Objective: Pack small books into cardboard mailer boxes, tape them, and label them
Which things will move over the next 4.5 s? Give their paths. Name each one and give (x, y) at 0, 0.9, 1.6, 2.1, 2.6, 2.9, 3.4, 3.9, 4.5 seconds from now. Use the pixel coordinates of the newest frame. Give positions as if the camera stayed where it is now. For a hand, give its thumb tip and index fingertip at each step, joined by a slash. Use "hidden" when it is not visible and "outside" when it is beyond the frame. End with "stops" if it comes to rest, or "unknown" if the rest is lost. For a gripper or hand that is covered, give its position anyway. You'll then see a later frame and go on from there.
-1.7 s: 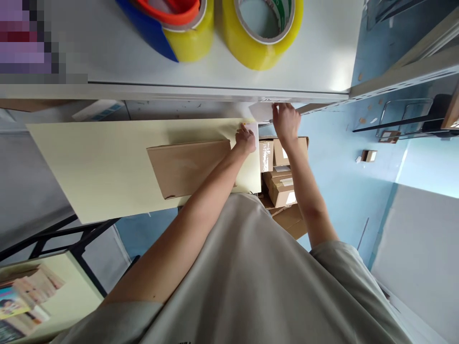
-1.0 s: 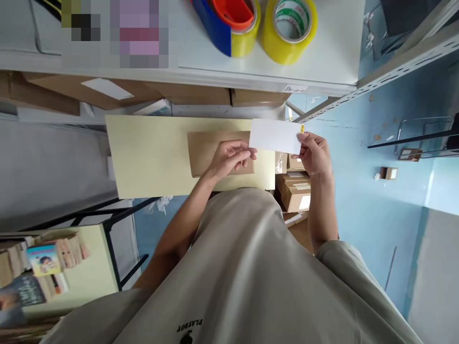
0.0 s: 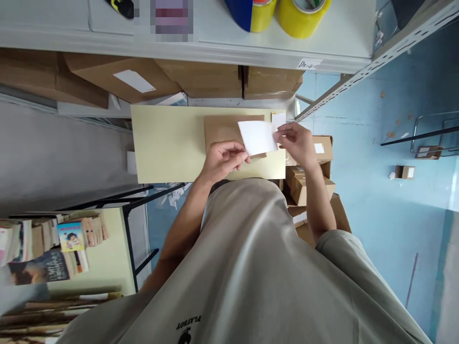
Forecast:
white adhesive label: (257, 137) (247, 154) (207, 148) (187, 141) (199, 148) (198, 134) (233, 139) (235, 139) (231, 145)
label backing paper: hidden hidden (176, 155) (119, 132) (51, 105) hidden hidden hidden hidden
left hand: (252, 155)/(245, 158) (251, 167)/(248, 169) (160, 161)/(160, 163) unknown
right hand: (274, 133)/(278, 133) (256, 167)/(256, 168) (227, 151)/(231, 154) (196, 143)/(203, 146) (203, 145)/(214, 151) (206, 135)/(218, 141) (253, 128)/(253, 132) (255, 131)/(257, 136) (246, 141)/(250, 148)

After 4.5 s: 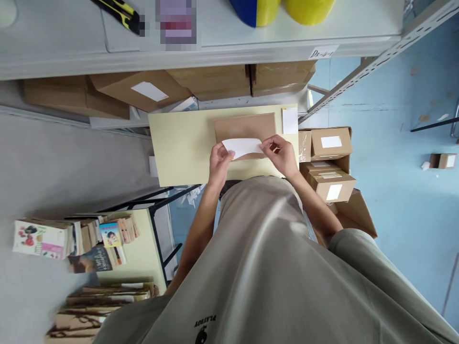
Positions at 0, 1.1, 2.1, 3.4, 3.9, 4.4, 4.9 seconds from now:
white adhesive label: (242, 147) (239, 139) (244, 137) stops
left hand: (234, 150)/(227, 144) (226, 132)/(224, 138) (228, 135)/(229, 138) stops
right hand: (257, 143)/(261, 149) (253, 135)/(255, 140) (260, 134)/(259, 137) (262, 144)/(262, 136) (257, 123)/(263, 128) (251, 127)/(260, 130) (241, 129)/(251, 136)

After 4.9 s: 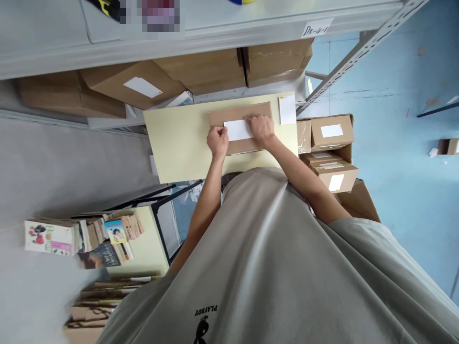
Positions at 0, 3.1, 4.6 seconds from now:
white adhesive label: (239, 130) (240, 186) (356, 178)
brown cardboard mailer box: (240, 128) (244, 173) (348, 170)
left hand: (223, 128)/(226, 130) (221, 176)/(220, 172) (330, 184)/(330, 178)
right hand: (236, 120)/(247, 128) (270, 179)/(270, 182) (380, 174)/(376, 169)

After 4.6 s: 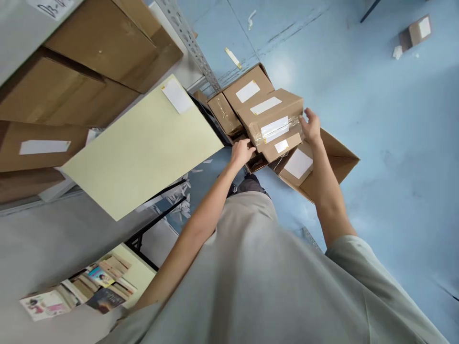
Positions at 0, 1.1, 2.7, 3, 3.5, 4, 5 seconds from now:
white adhesive label: (275, 129) (146, 261) hidden hidden hidden hidden hidden
brown cardboard mailer box: (274, 123) (260, 110) stops
small blue and yellow cartoon book: (101, 276) (101, 276) (101, 277) (100, 274) (90, 289) (90, 255) (43, 180)
left hand: (253, 149)/(253, 142) (112, 263)/(115, 259) (102, 283)/(105, 280) (112, 276)/(114, 272) (108, 288)/(113, 285) (103, 259)/(114, 250) (67, 195)/(77, 187)
right hand: (298, 111)/(300, 107) (87, 264)/(95, 241) (98, 271)/(101, 264) (96, 268)/(100, 263) (71, 299)/(88, 278) (56, 270)/(78, 249) (48, 196)/(70, 184)

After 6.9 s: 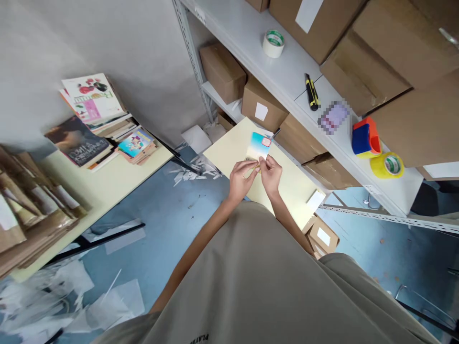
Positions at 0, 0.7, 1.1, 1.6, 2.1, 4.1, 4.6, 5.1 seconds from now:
small blue and yellow cartoon book: (259, 148) (252, 144) (245, 152) (230, 169) (231, 163) (242, 141) stops
left hand: (260, 167)/(258, 163) (246, 159)/(245, 157) (235, 157)/(234, 152) (220, 165)/(221, 165) (220, 167)/(223, 158) (217, 153)/(216, 151) (227, 157)/(225, 157) (210, 149)/(211, 149)
right hand: (259, 156)/(255, 158) (257, 154)/(257, 151) (251, 156)/(248, 159) (237, 171)/(243, 170) (237, 167)/(243, 165) (210, 128)/(211, 129) (223, 144)/(225, 145) (217, 140)/(221, 141)

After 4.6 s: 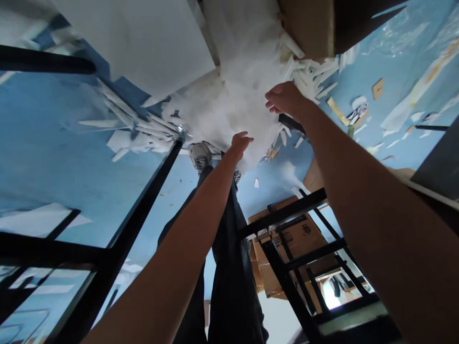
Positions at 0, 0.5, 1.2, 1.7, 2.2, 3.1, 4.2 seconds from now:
small blue and yellow cartoon book: (427, 334) (427, 334) (427, 334) (427, 334) (427, 334) (427, 334) (441, 332)
white foam wrap sheet: (240, 105) (250, 110) hidden hidden hidden (347, 317) (345, 319)
left hand: (256, 137)/(251, 134) (237, 169)/(234, 153) unknown
right hand: (261, 96)/(265, 102) (261, 115)/(274, 120) unknown

